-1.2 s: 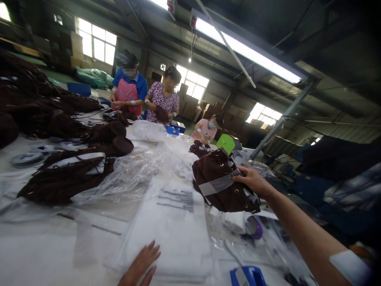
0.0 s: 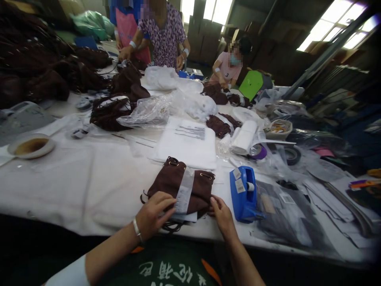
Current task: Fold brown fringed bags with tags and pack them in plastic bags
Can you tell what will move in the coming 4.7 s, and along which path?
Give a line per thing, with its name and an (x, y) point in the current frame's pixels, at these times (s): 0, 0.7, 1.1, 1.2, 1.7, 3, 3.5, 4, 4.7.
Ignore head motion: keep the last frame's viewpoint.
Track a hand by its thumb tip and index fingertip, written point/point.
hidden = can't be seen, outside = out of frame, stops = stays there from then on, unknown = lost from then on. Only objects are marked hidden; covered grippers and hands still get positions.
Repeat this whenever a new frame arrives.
left hand: (173, 210)/(177, 202) (197, 190)/(197, 192) (196, 195)/(199, 195) (196, 197)/(199, 198) (200, 198)/(198, 198) (192, 215)/(192, 214) (176, 210)/(181, 198) (177, 197)/(176, 183) (180, 179)/(183, 174)
right hand: (213, 197)/(210, 196) (217, 193)/(216, 189) (202, 202)/(202, 198) (203, 202)/(202, 201) (207, 200)/(207, 202) (206, 178)/(204, 182) (205, 193)/(204, 187) unknown

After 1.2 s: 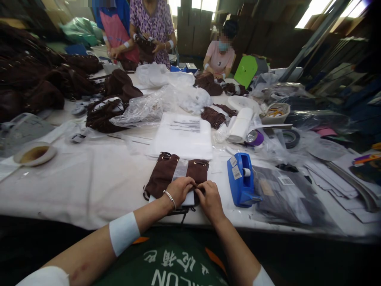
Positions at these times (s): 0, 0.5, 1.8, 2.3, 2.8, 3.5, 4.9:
brown fringed bag with white band: (178, 180) (178, 180) (176, 182) (175, 184) (175, 185) (177, 183) (170, 185)
left hand: (192, 186)/(194, 187) (194, 186)/(193, 187) (188, 203)/(188, 202) (171, 198)/(175, 188) (172, 188)/(171, 175) (171, 169)/(176, 165) (164, 177)/(168, 169)
right hand: (198, 190)/(198, 189) (202, 188)/(202, 190) (202, 168)/(200, 172) (200, 181)/(200, 177) unknown

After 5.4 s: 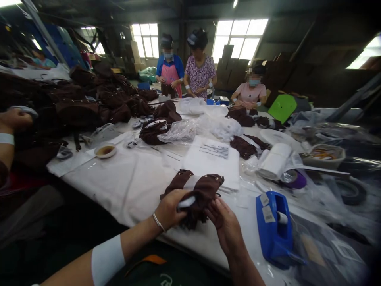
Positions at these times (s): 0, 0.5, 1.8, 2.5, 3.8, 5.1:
brown fringed bag with white band: (193, 197) (188, 196) (186, 196) (189, 199) stops
left hand: (187, 210)/(191, 190) (172, 203)/(178, 210) (182, 192)/(185, 189) (185, 193)/(182, 197) (187, 199)/(184, 204) (188, 201)/(181, 206)
right hand: (220, 200)/(215, 192) (236, 206)/(236, 200) (200, 191)/(197, 185) (194, 202)/(193, 205) (191, 200)/(190, 204) (194, 198)/(194, 192)

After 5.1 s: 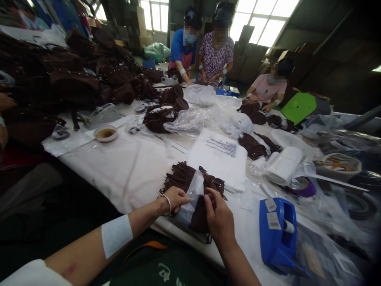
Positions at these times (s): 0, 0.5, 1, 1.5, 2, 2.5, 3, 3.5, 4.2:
brown fringed bag with white band: (193, 199) (191, 199) (191, 197) (191, 196) (190, 194) (191, 199) (190, 200) (186, 200) (197, 198)
left hand: (192, 200)/(185, 203) (188, 203)/(185, 207) (162, 199)/(159, 202) (169, 199)/(169, 203) (174, 199)/(173, 204) (169, 204)/(168, 206) (167, 198)/(162, 207) (163, 200)/(158, 207) (193, 229)/(199, 219)
right hand: (201, 200)/(201, 192) (194, 203)/(195, 186) (181, 227)/(180, 203) (184, 222)/(181, 204) (182, 222)/(181, 203) (187, 186)/(185, 174) (187, 185)/(185, 174) (192, 182)/(190, 171) (226, 231)/(216, 219)

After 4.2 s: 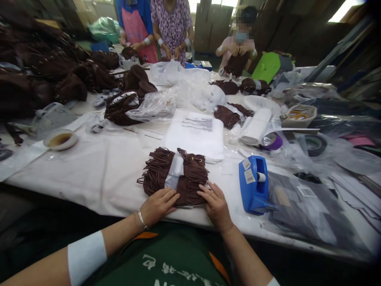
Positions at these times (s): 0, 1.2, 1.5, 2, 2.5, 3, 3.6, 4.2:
brown fringed bag with white band: (176, 178) (171, 177) (164, 182) (159, 193) (166, 183) (165, 184) (166, 185) (169, 186)
left hand: (176, 206)/(181, 195) (163, 205)/(170, 198) (127, 201)/(132, 193) (136, 188)/(143, 187) (162, 156)/(165, 155) (168, 175)/(167, 163) (175, 172)/(172, 158) (179, 176)/(176, 161)
right hand: (207, 198)/(195, 190) (197, 210)/(188, 200) (197, 166)/(197, 163) (189, 183)/(183, 190) (159, 221)/(159, 217) (170, 172)/(170, 157) (188, 165)/(193, 155) (203, 158)/(201, 160)

